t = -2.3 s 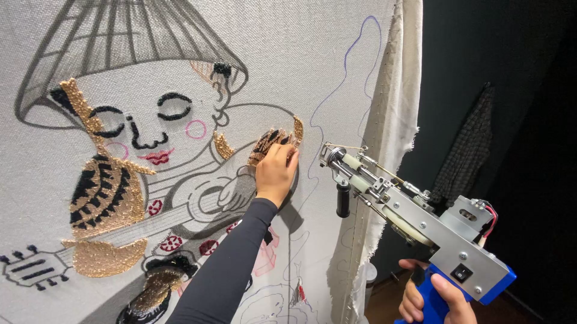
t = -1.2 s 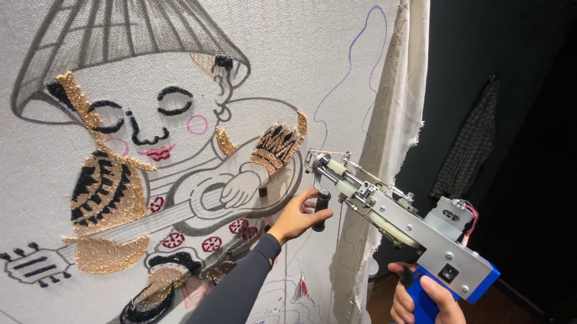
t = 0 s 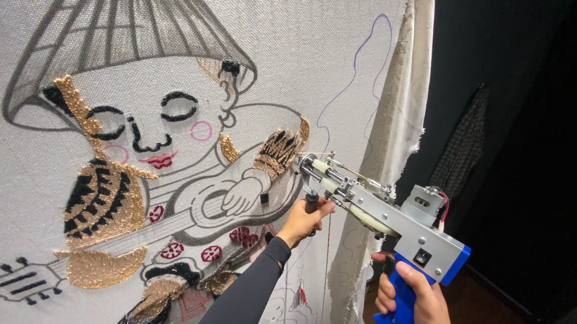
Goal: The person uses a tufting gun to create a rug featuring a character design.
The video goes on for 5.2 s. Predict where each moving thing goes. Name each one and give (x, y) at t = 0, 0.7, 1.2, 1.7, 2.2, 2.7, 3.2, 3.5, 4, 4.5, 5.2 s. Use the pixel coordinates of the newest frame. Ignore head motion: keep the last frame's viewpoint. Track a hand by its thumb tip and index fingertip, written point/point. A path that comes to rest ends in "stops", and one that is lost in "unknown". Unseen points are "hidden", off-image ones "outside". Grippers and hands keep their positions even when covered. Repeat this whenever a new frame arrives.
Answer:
silver and blue tufting gun: (391, 221) (353, 220) (355, 214) (358, 208) (364, 202) (365, 200) (369, 194) (375, 193) (421, 219) (426, 227) (399, 225)
left hand: (331, 207)/(332, 208) (299, 195)/(299, 196) (296, 190)/(292, 194) (297, 184)/(293, 189) (300, 179)/(296, 184) (301, 177)/(298, 180) (304, 172)/(298, 178) (307, 170)/(300, 174) (349, 190)/(355, 189) (351, 202)/(352, 205) (333, 207)/(334, 212)
right hand: (400, 263)/(378, 258) (341, 260)/(342, 251) (344, 255)/(341, 255) (346, 246)/(340, 246) (351, 244)/(341, 240) (353, 241)/(344, 238) (356, 233)/(350, 235) (362, 232)/(353, 232) (425, 270)/(405, 255) (429, 278)/(403, 264) (400, 271)/(381, 263)

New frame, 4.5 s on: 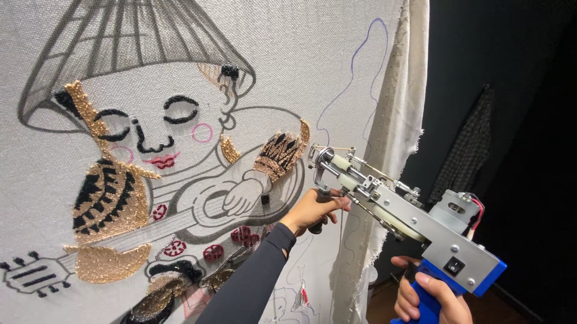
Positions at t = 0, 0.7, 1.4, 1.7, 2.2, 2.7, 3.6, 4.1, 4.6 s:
silver and blue tufting gun: (418, 225) (392, 223) (352, 208) (349, 205) (355, 197) (356, 194) (414, 219) (336, 231) (257, 256)
left hand: (345, 201)/(347, 204) (328, 207)/(330, 211) (307, 189)/(312, 187) (303, 187)/(307, 188) (304, 181)/(310, 182) (306, 175)/(312, 175) (342, 191)/(348, 192) (272, 240)/(274, 242) (215, 284)/(213, 278)
right hand: (420, 276)/(396, 262) (392, 269)/(375, 261) (344, 245)/(334, 239) (341, 243)/(334, 245) (345, 238)/(335, 235) (347, 234)/(339, 235) (417, 270)/(394, 253) (425, 247)/(350, 237) (286, 163)/(292, 163)

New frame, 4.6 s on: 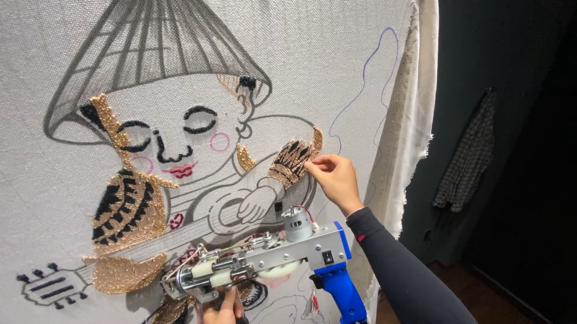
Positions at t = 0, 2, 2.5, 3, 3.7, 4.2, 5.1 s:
silver and blue tufting gun: (275, 259) hidden (286, 276) (370, 251) (424, 246) (415, 234) (407, 228)
right hand: (308, 165)/(313, 164) (320, 172)/(320, 171) (355, 251)/(332, 242) (405, 288)/(384, 288) (444, 293)/(424, 292) (425, 271)/(408, 274) (414, 262)/(397, 266)

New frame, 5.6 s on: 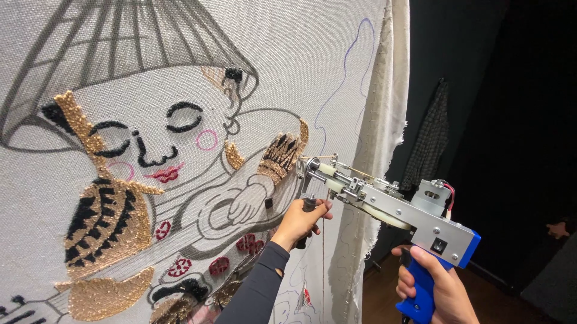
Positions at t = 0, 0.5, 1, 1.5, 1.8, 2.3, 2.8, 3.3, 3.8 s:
silver and blue tufting gun: (402, 215) (382, 204) (357, 204) (363, 203) (362, 199) (361, 198) (364, 195) (366, 192) (367, 191)
left hand: (329, 205)/(329, 208) (318, 195)/(317, 199) (301, 186)/(299, 192) (300, 185)/(297, 197) (300, 182)/(299, 194) (299, 180)/(298, 191) (300, 179)/(298, 190) (304, 174)/(300, 188) (302, 174)/(302, 185)
right hand: (415, 248)/(396, 253) (391, 237)/(375, 242) (357, 236)/(354, 238) (356, 239)/(350, 245) (356, 234)/(350, 241) (356, 230)/(350, 239) (358, 227)/(351, 236) (362, 222)/(352, 231) (364, 220)/(353, 228)

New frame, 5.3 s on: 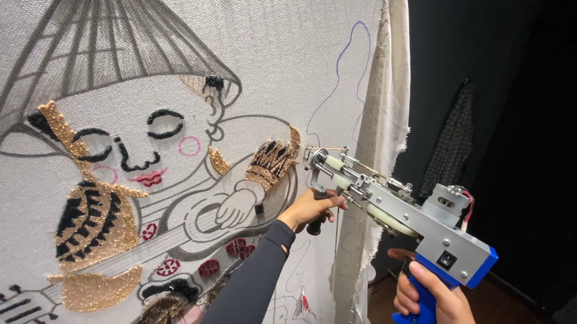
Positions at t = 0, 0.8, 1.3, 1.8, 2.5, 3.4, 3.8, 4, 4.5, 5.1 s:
silver and blue tufting gun: (409, 221) (413, 242) (406, 254) (412, 254) (408, 226) (381, 212) (357, 215) (352, 216) (361, 210) (359, 204)
left hand: (341, 198)/(344, 205) (340, 223)/(345, 221) (335, 237)/(336, 238) (337, 237)/(339, 236) (337, 211)/(336, 214) (319, 201)/(318, 203) (306, 197)/(306, 199) (297, 197)/(297, 198) (295, 194)/(297, 198) (296, 185)/(299, 192)
right hand: (412, 264)/(393, 256) (424, 288)/(403, 279) (420, 300)/(399, 289) (426, 299)/(403, 289) (425, 275)/(398, 265) (390, 258)/(372, 249) (360, 261)/(356, 247) (352, 260)/(348, 247) (358, 254)/(348, 252) (352, 247)/(346, 250)

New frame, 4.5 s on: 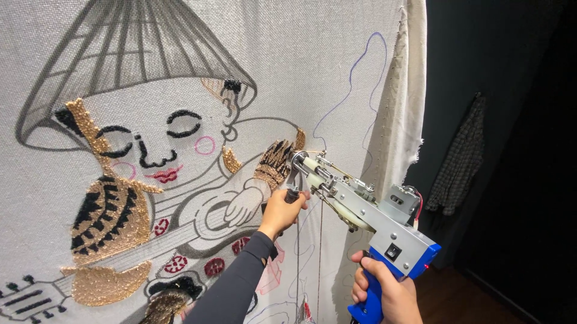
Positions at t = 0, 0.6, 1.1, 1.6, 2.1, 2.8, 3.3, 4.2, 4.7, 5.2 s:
silver and blue tufting gun: (371, 217) (368, 211) (369, 205) (374, 203) (378, 200) (385, 200) (427, 220) (436, 229) (426, 238) (416, 235)
left hand: (305, 196)/(307, 200) (307, 188)/(309, 194) (304, 186)/(310, 189) (309, 180)/(312, 187) (315, 175)/(316, 183) (318, 175)/(318, 178) (352, 193)/(357, 196) (302, 153)/(316, 152) (323, 195)/(331, 196) (351, 214)/(349, 208)
right hand: (365, 260)/(355, 258) (360, 253)/(354, 255) (361, 248)/(355, 250) (365, 245)/(358, 247) (370, 243)/(361, 243) (377, 245)/(364, 240) (429, 269)/(410, 257) (444, 285)/(417, 269) (434, 290)/(411, 276) (424, 284)/(402, 274)

